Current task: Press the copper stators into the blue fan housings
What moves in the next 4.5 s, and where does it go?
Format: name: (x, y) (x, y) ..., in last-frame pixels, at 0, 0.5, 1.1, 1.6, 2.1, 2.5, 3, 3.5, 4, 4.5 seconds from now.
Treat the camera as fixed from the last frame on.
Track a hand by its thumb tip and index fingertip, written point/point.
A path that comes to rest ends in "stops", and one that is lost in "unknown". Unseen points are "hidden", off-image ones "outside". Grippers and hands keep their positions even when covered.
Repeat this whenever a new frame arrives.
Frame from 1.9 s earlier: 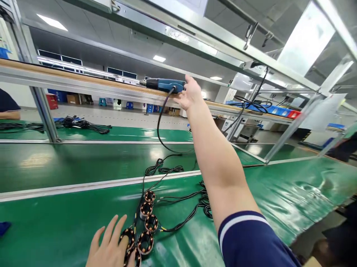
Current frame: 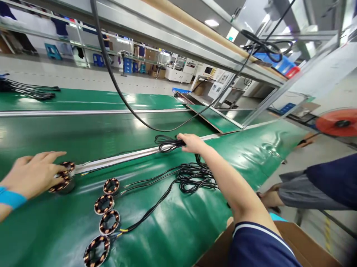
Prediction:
copper stator with black cord: (97, 251) (97, 251) (97, 251) outside outside outside stops
copper stator with black cord: (110, 222) (110, 222) (110, 222) (110, 222) (110, 222) (114, 224) (103, 246) (98, 253) stops
copper stator with black cord: (104, 205) (104, 205) (104, 205) (104, 205) (104, 205) (104, 205) (104, 205) (115, 204) (112, 215) (113, 222)
copper stator with black cord: (59, 183) (117, 164) (120, 172) stops
copper stator with black cord: (67, 171) (120, 153) (124, 161) stops
left hand: (59, 171)/(63, 172) (119, 156)/(121, 156) (109, 207)/(104, 203) outside outside (98, 259)/(111, 243) outside/(103, 264) (117, 220)/(119, 206) (108, 226)/(123, 223) (110, 236)/(125, 232)
right hand: (182, 148)/(177, 140) (223, 125)/(223, 115) (175, 185)/(171, 182) outside (118, 259)/outside (137, 220)/(133, 227) (122, 221)/(119, 236) (135, 188)/(130, 191) (127, 207)/(127, 214) (130, 206)/(130, 212)

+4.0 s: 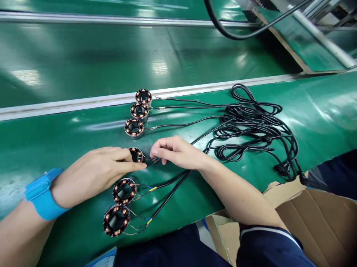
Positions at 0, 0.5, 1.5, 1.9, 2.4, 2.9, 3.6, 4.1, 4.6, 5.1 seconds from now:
copper stator with black cord: (134, 156) (135, 164) (131, 172) stops
copper stator with black cord: (134, 128) (134, 128) (133, 138) (133, 148) (133, 152) stops
copper stator with black cord: (139, 111) (139, 111) (139, 111) (139, 111) (140, 119) (136, 135) stops
copper stator with black cord: (143, 97) (143, 97) (143, 97) (143, 97) (143, 97) (143, 97) (143, 110) (136, 111) (137, 130) (137, 130)
left hand: (131, 169)/(147, 167) (134, 178)/(150, 176) (132, 148)/(144, 143) (137, 150)/(140, 140) (141, 124)/(152, 124) (142, 114)/(147, 109) (140, 116)/(152, 116) (139, 122)/(143, 107) (80, 149)/(80, 133) (82, 161)/(76, 135)
right hand: (151, 153)/(151, 158) (154, 152)/(154, 158) (151, 128)/(153, 133) (158, 123)/(156, 129) (153, 119)/(154, 126) (167, 85)/(162, 93) (154, 99)/(153, 105) (245, 100)/(256, 85) (244, 157)/(248, 117) (245, 136)/(247, 120)

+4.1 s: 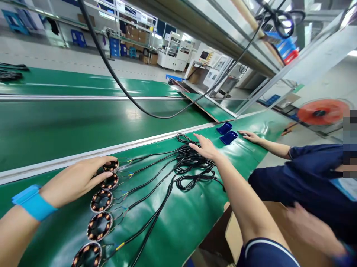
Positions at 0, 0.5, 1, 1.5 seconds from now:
copper stator with black cord: (110, 165) (110, 181) (110, 181) hidden
left hand: (112, 175)/(116, 161) (37, 219)/(43, 198) (41, 233)/(39, 202) outside/(113, 220)
right hand: (190, 145)/(194, 135) (204, 188)/(197, 155) (200, 170)/(198, 157) (235, 207)/(231, 189)

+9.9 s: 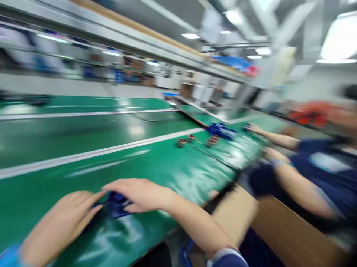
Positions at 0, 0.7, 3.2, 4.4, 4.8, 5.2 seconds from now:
pair of blue fan housings: (117, 203) (65, 232) hidden hidden hidden hidden
bunch of blue fan housings: hidden hidden (241, 257) (223, 250) (274, 247) outside
left hand: (96, 214)/(102, 200) outside/(70, 203) unknown
right hand: (116, 222)/(97, 197) (90, 213)/(69, 198) (240, 255)/(242, 254) (223, 253)/(222, 248) (293, 262)/(276, 256) unknown

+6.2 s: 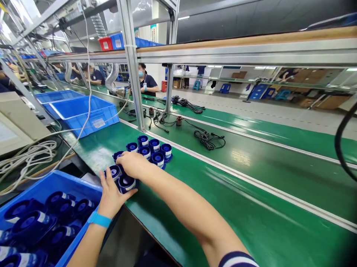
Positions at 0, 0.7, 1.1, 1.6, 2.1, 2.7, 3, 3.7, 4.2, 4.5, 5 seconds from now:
bunch of blue fan housings: (121, 174) (119, 158) (120, 157) (120, 157) (120, 157) (120, 157) hidden hidden hidden hidden hidden
pair of copper stators with black cords: (179, 121) (179, 121) (179, 121) (179, 121) (195, 123) (253, 129) (305, 139) (247, 145) (253, 176) (239, 203) (237, 201)
left hand: (137, 188)/(107, 169) (135, 168)/(110, 151) (191, 192)/(194, 173) (206, 211)/(218, 198) (205, 212)/(215, 199) (207, 216)/(213, 197) (219, 165)/(218, 154) (228, 152)/(224, 148) (232, 187)/(224, 181) (223, 225)/(212, 211) (225, 226)/(213, 214)
right hand: (125, 165)/(122, 164) (138, 192)/(140, 175) (198, 174)/(198, 169) (218, 150)/(218, 141) unknown

